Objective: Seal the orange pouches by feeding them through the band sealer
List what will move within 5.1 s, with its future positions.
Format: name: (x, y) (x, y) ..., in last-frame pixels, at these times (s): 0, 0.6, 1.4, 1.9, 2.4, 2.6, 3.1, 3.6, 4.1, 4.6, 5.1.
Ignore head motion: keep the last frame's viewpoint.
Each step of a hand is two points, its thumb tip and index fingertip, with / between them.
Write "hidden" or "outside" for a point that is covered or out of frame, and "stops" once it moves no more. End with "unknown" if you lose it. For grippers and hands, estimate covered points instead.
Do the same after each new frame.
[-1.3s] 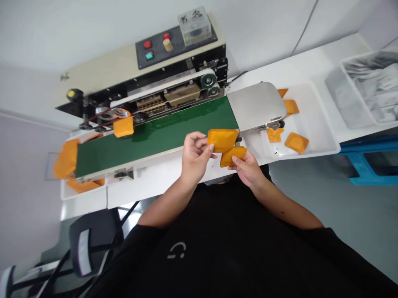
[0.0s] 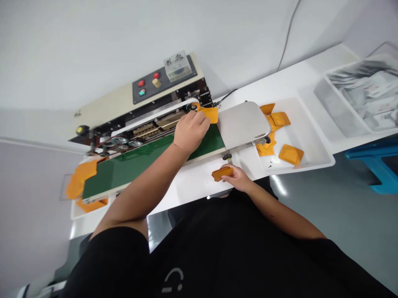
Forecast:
orange pouch: (209, 115) (110, 165) (110, 165) (110, 165) (110, 165) (110, 165) (110, 165) hidden hidden hidden hidden
orange pouch: hidden hidden hidden hidden (212, 117) (210, 115) (193, 122) (172, 134) (154, 142) (133, 152) (133, 152)
left hand: (204, 122)/(205, 128) (224, 190)/(227, 185) (214, 182)/(220, 177) (212, 171)/(217, 164) (206, 127)/(209, 128) (206, 123)/(209, 125) (204, 140)/(204, 134) (217, 186)/(216, 183) (158, 151)/(158, 146) (196, 185)/(196, 182) (218, 185)/(222, 174)
right hand: (220, 177)/(219, 169) (221, 173)/(223, 168) (223, 186)/(218, 169) (218, 177)/(218, 166) stops

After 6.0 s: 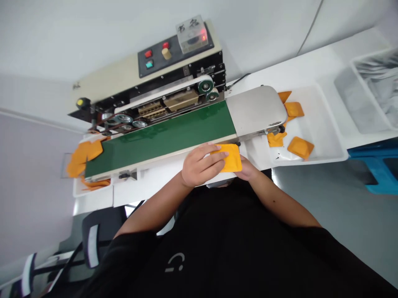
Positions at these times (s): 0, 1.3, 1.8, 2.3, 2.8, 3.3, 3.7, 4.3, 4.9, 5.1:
stack of orange pouches: hidden (224, 159) (224, 155) (224, 159) (223, 165) (227, 168) (228, 166) (228, 165) (223, 160) (222, 161)
orange pouch: (228, 157) (207, 99) (118, 132) (118, 132) (118, 132) (118, 132) (118, 132) hidden hidden hidden
orange pouch: hidden hidden hidden hidden hidden (224, 142) (227, 100) (216, 94) (178, 112) (178, 112)
left hand: (219, 164)/(224, 165) (220, 123)/(220, 117) (229, 172)/(230, 169) (221, 171)/(225, 164) (215, 172)/(221, 167) (211, 152)/(219, 149) (216, 106)/(217, 108) (211, 104)/(210, 102) (229, 182)/(221, 183) (222, 181)/(219, 179)

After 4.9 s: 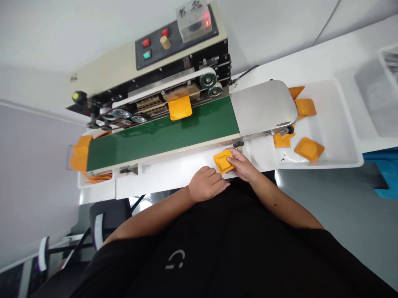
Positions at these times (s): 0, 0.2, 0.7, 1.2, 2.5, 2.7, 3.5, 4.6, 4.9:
stack of orange pouches: (224, 161) (222, 161) (220, 160) (228, 142) (233, 110) (229, 98) (54, 149) stops
left hand: (229, 184)/(221, 184) (223, 181)/(219, 179) (220, 169)/(224, 163) (219, 153)/(227, 151) (220, 123)/(221, 120) (219, 110)/(217, 111) (215, 135)/(213, 132) (211, 180)/(211, 183) (207, 179)/(207, 181)
right hand: (226, 159)/(224, 153) (225, 161)/(223, 151) (227, 163)/(221, 156) (230, 162)/(222, 158) (232, 163)/(221, 159) (232, 163)/(221, 159) (233, 165)/(222, 159) (287, 122)/(292, 103) unknown

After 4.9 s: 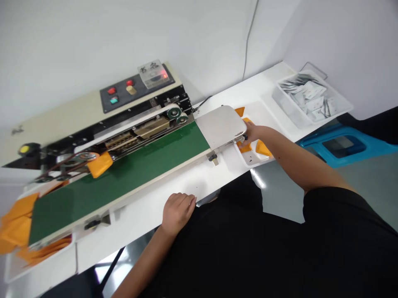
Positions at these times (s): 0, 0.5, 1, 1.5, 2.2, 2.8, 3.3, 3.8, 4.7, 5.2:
bunch of orange pouches: hidden (247, 123) (266, 113) (230, 165) (203, 198) (198, 194) (199, 192) (200, 192) (195, 179) (198, 182)
orange pouch: hidden hidden hidden hidden hidden (173, 189) (189, 144) (191, 124) (89, 186) (89, 186)
left hand: (193, 198)/(194, 201) (194, 197)/(195, 199) (191, 198)/(193, 200) (220, 189)/(223, 173) (204, 200)/(205, 192) (182, 175)/(186, 169) (180, 147)/(187, 146) (185, 128)/(187, 131) (218, 195)/(214, 187) (200, 193)/(205, 187)

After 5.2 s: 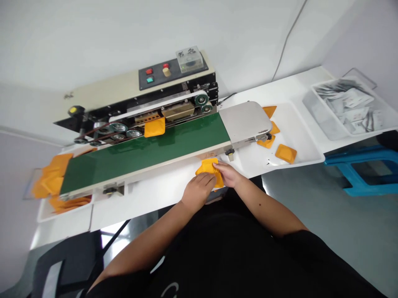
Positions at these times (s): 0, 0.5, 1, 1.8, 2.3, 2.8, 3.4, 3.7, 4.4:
bunch of orange pouches: (210, 172) (211, 165) (211, 177) (206, 169) (211, 160) (208, 171) stops
orange pouch: hidden (212, 178) (220, 157) (215, 107) (130, 138) stops
orange pouch: hidden hidden hidden hidden hidden hidden (217, 161) (215, 140) (211, 108)
left hand: (211, 183)/(217, 178) (208, 184)/(214, 184) (214, 166)/(219, 160) (209, 113)/(212, 113) (221, 172)/(220, 170) (209, 181)/(211, 173) (208, 163)/(211, 161) unknown

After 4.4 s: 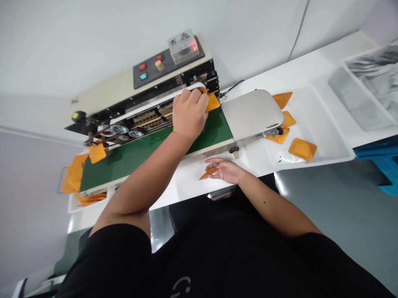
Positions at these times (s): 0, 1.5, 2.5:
bunch of orange pouches: (209, 172) (212, 164) (205, 109)
orange pouch: (211, 102) (133, 140) (133, 140)
left hand: (207, 107)/(207, 104) (206, 172)/(212, 169) (208, 115)/(206, 107)

